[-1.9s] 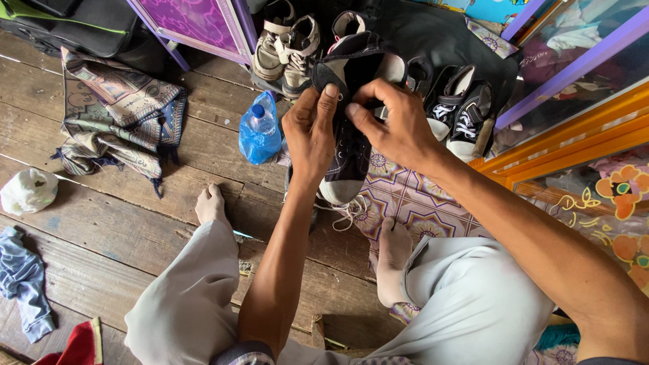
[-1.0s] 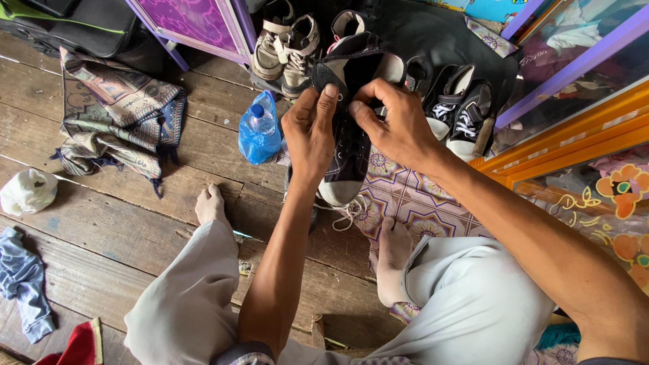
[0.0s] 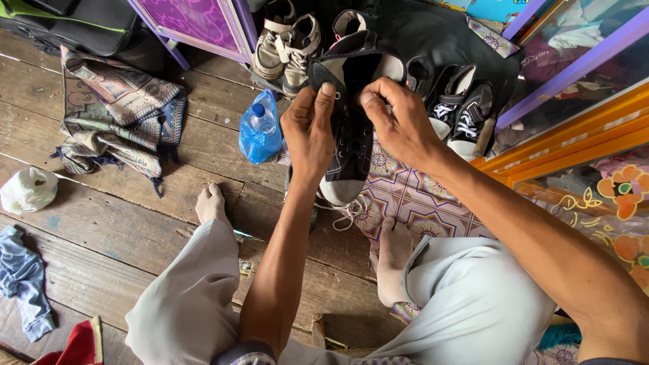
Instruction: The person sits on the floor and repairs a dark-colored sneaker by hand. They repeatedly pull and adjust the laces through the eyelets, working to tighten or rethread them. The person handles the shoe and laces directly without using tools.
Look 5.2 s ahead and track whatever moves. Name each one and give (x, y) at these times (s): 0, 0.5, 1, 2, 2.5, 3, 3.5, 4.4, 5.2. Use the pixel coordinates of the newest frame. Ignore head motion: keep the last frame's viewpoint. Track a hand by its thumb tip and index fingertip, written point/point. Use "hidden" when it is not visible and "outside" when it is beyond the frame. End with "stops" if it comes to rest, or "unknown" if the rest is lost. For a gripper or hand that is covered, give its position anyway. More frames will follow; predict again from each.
black high-top sneaker with white toe cap: (350, 114) (349, 110) (347, 102) (355, 102) stops
left hand: (327, 85)/(320, 119) (315, 82)/(326, 98) (314, 74)/(316, 98) (347, 103)/(343, 95) (350, 109)/(352, 97) (347, 105)/(349, 95) (343, 100)/(344, 94) (347, 103)/(350, 95) (349, 103)/(348, 97)
right hand: (365, 98)/(365, 102) (375, 87)/(415, 67) (379, 78)/(374, 87) (378, 79)/(372, 85) (380, 79)/(374, 87) (379, 79)/(374, 87) (381, 77)/(375, 84) stops

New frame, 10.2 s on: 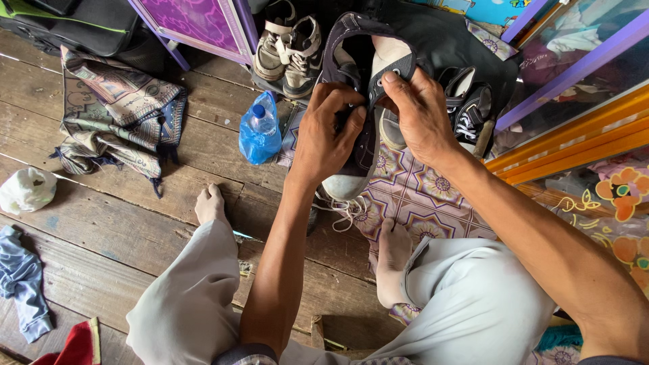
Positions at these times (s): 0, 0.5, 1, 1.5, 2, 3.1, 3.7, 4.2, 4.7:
left hand: (361, 112)/(357, 103) (354, 105)/(345, 110) (341, 97)/(332, 101) (332, 90)/(328, 110) stops
right hand: (386, 77)/(383, 89) (388, 75)/(379, 81) (383, 81)/(379, 94) (389, 78)/(393, 87) (367, 105)/(371, 78) (355, 119)/(360, 118) (358, 113)/(359, 108) (362, 113)/(363, 106) (363, 113)/(367, 108)

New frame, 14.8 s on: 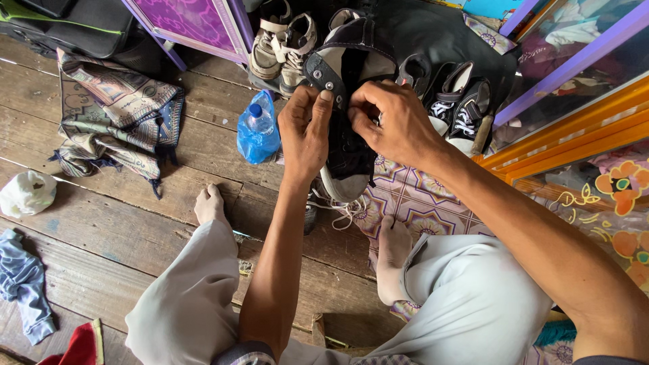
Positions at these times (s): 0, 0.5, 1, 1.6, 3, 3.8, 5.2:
black high-top sneaker with white toe cap: (347, 114) (347, 113) (347, 113) (347, 113) (343, 107) (351, 98) (355, 94)
left hand: (325, 92)/(326, 110) (326, 92)/(327, 108) (326, 92)/(327, 108) (326, 91)/(326, 108) (311, 86)/(314, 105) (332, 88)/(322, 75) (349, 105)/(347, 98)
right hand: (355, 116)/(358, 110) (356, 117)/(360, 112) (356, 115)/(361, 110) (354, 117)/(356, 112) (346, 100)/(375, 104) (373, 87)/(381, 98) (369, 82)/(375, 98)

